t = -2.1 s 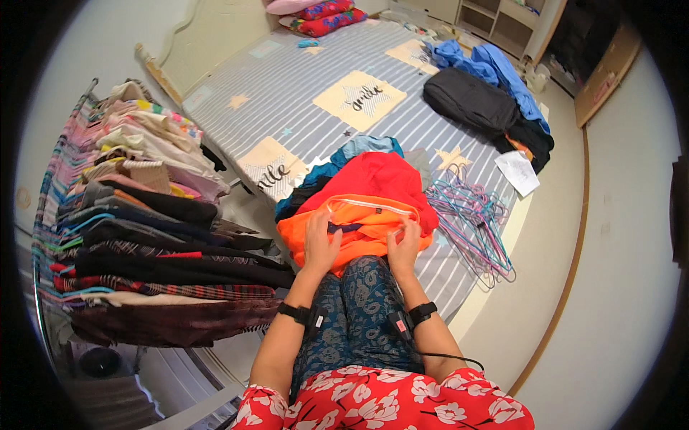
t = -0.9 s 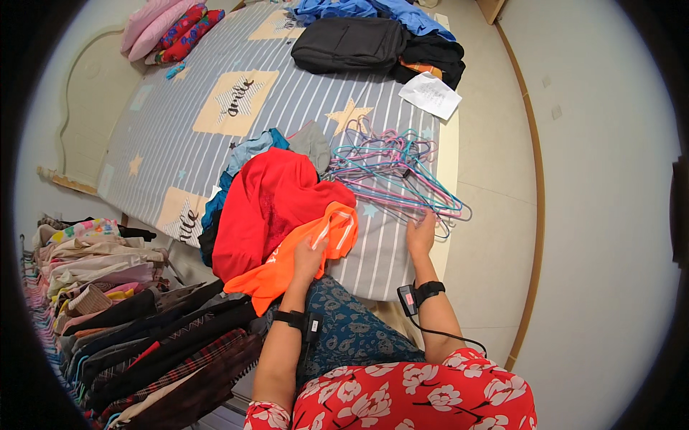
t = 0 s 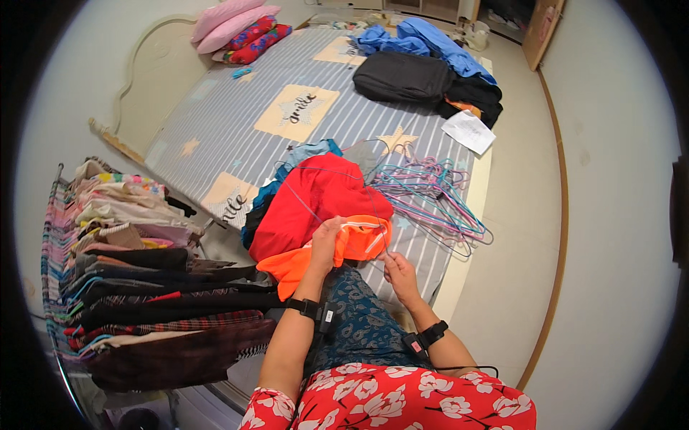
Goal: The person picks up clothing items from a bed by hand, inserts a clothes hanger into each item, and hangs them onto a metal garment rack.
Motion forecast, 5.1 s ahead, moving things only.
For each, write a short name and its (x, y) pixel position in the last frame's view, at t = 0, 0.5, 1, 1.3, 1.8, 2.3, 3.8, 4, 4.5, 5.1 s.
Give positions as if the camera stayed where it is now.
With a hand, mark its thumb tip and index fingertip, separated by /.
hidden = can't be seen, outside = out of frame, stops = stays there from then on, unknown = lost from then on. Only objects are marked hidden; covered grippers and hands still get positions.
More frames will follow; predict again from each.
orange polo shirt: (328, 247) (329, 258) (315, 245) (308, 249) (292, 259) (286, 270) (299, 260) (302, 258) (297, 257) (223, 294)
thin dark blue wire hanger: (347, 199) (343, 208) (358, 244) (328, 250) (324, 245) (327, 249) (268, 248) (272, 251) (261, 249) (161, 309)
left hand: (337, 221)/(347, 222) (345, 264)/(346, 264) (270, 239)/(271, 228) (281, 251)/(282, 239) (277, 277)/(256, 250) (229, 269)/(242, 269) (258, 274)/(255, 271) (256, 279)/(253, 278) (257, 276)/(254, 280) (173, 342)/(166, 331)
right hand: (389, 257)/(382, 258) (400, 229)/(389, 221) (391, 253)/(389, 253) (351, 262)/(351, 259) (332, 250)/(329, 251) (347, 247)/(344, 249) (347, 217)/(342, 216) (351, 205)/(345, 200) (331, 209)/(329, 202) (212, 273)/(191, 263)

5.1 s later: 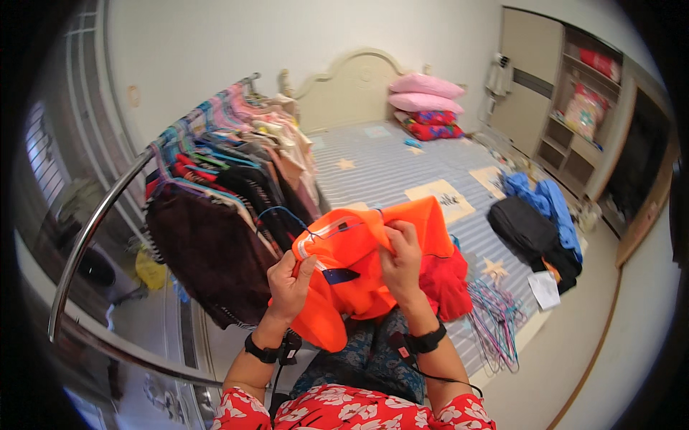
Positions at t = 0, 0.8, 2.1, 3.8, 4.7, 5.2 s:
orange polo shirt: (361, 267) (300, 304) (242, 308) (223, 276) stops
thin dark blue wire hanger: (321, 234) (259, 250) (178, 248) (193, 215) stops
red long-sleeved top: (444, 282) (444, 282) (444, 282) (444, 282) (422, 278) (417, 285)
left hand: (314, 258)/(312, 248) (236, 267)/(232, 262) (163, 261)/(160, 253) (384, 282)/(388, 259) (389, 271)/(393, 262) (398, 255)/(407, 251)
right hand: (382, 247)/(382, 229) (259, 259)/(259, 251) (258, 262)/(262, 255) (387, 267)/(392, 254) (442, 298)/(447, 294) (450, 301)/(448, 298)

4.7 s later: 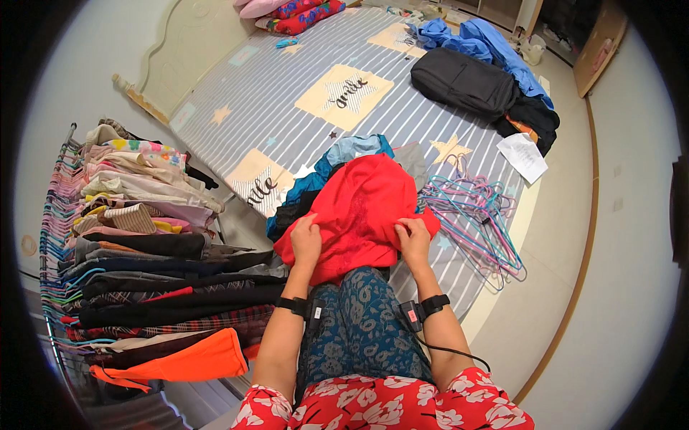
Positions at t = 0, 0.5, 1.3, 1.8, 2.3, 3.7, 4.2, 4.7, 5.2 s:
red long-sleeved top: (361, 215) (350, 253) (293, 233) (309, 246) (372, 303) (384, 289) stops
left hand: (316, 228)/(315, 213) (300, 232)/(310, 221) (285, 251)/(281, 239) (281, 243)/(270, 223) (372, 278)/(366, 261) (396, 262)/(396, 263) stops
right hand: (397, 228)/(402, 220) (407, 245)/(403, 242) (340, 277)/(352, 241) (334, 242)/(319, 236) (419, 266)/(435, 231) (491, 255)/(503, 246) (479, 259)/(482, 258) (481, 258)/(485, 249) (476, 254)/(480, 248)

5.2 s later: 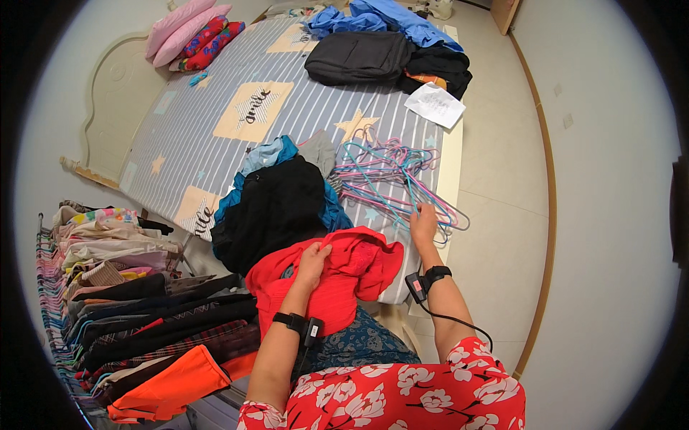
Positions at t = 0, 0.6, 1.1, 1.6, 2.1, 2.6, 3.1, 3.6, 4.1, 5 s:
red long-sleeved top: (327, 275) (323, 277) (321, 273) (308, 265) (299, 279) (299, 285) (301, 272) (302, 267) (283, 264) (231, 343)
turquoise plastic hanger: (394, 187) (370, 185) (354, 228) (316, 248) (299, 256) (260, 261) (236, 264) (245, 253) (196, 283) outside
left hand: (328, 245)/(332, 245) (333, 251)/(332, 248) (294, 238)/(292, 237) (253, 239)/(246, 240) (256, 282)/(248, 268) (263, 276)/(254, 271) (230, 283)/(227, 278) (222, 288)/(218, 278) (203, 302)/(198, 292) outside
right hand: (413, 215)/(415, 209) (394, 233)/(395, 230) (372, 237)/(371, 224) (355, 252)/(350, 242) (320, 250)/(314, 242) (275, 256)/(275, 237) (335, 220)/(338, 214) (355, 188)/(355, 180) (260, 225)/(258, 205) (142, 356)/(128, 352)

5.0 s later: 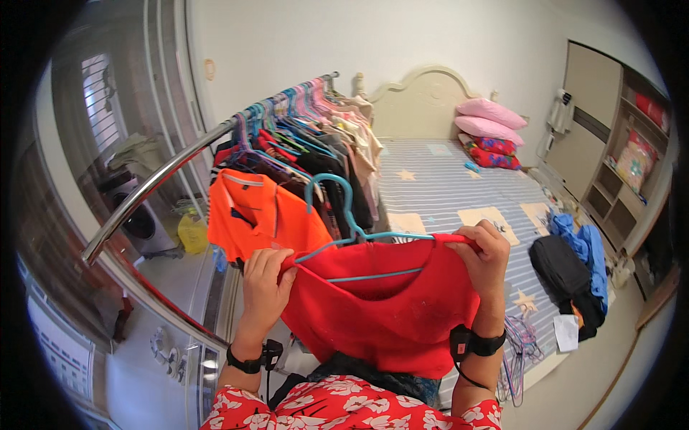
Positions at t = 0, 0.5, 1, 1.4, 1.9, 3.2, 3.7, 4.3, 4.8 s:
red long-sleeved top: (382, 303) (292, 264) (281, 254) (269, 255) (277, 266) stops
turquoise plastic hanger: (361, 245) (232, 176) (233, 171) (235, 170) (241, 164) stops
black knit garment: (462, 283) (462, 283) (462, 283) (462, 283) (462, 283) (444, 316) (447, 315) (443, 327) (425, 328)
black trousers: (445, 276) (445, 276) (445, 276) (445, 276) (445, 276) (462, 309) (458, 303) (454, 304) (442, 301)
left hand: (292, 266)/(290, 254) (197, 193)/(186, 181) (271, 202)/(254, 183) (295, 215)/(272, 192) (399, 276)/(394, 247) (428, 327)/(439, 318) (438, 318)/(447, 310) (421, 320)/(431, 316) (422, 346)/(431, 331)
right hand: (451, 245)/(459, 235) (302, 201)/(305, 192) (281, 189)/(285, 183) (289, 197)/(292, 187) (395, 253)/(398, 241) (452, 343)/(452, 342) (459, 334)/(467, 323) (446, 364)/(454, 351) (441, 320)/(459, 303)

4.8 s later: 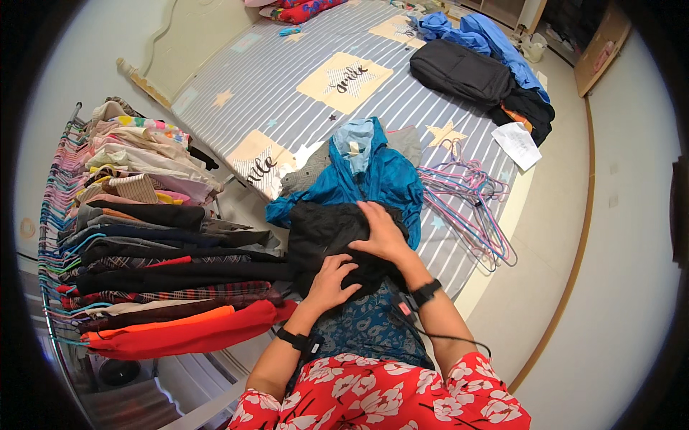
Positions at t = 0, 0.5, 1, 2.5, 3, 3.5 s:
black knit garment: (342, 275) (325, 258) (326, 247) (380, 278) (392, 280) (393, 277)
black trousers: (336, 228) (336, 185) (354, 193) stops
left hand: (357, 288)/(353, 266) (290, 236)/(282, 229) (293, 207)/(281, 200) (378, 254)/(383, 230) (386, 274)/(396, 259) (391, 271)/(399, 257)
right hand: (353, 247)/(360, 209) (361, 160)/(357, 154) (353, 249)/(350, 219) (410, 274)/(412, 260) (485, 245)/(498, 237) (479, 253)/(482, 255)

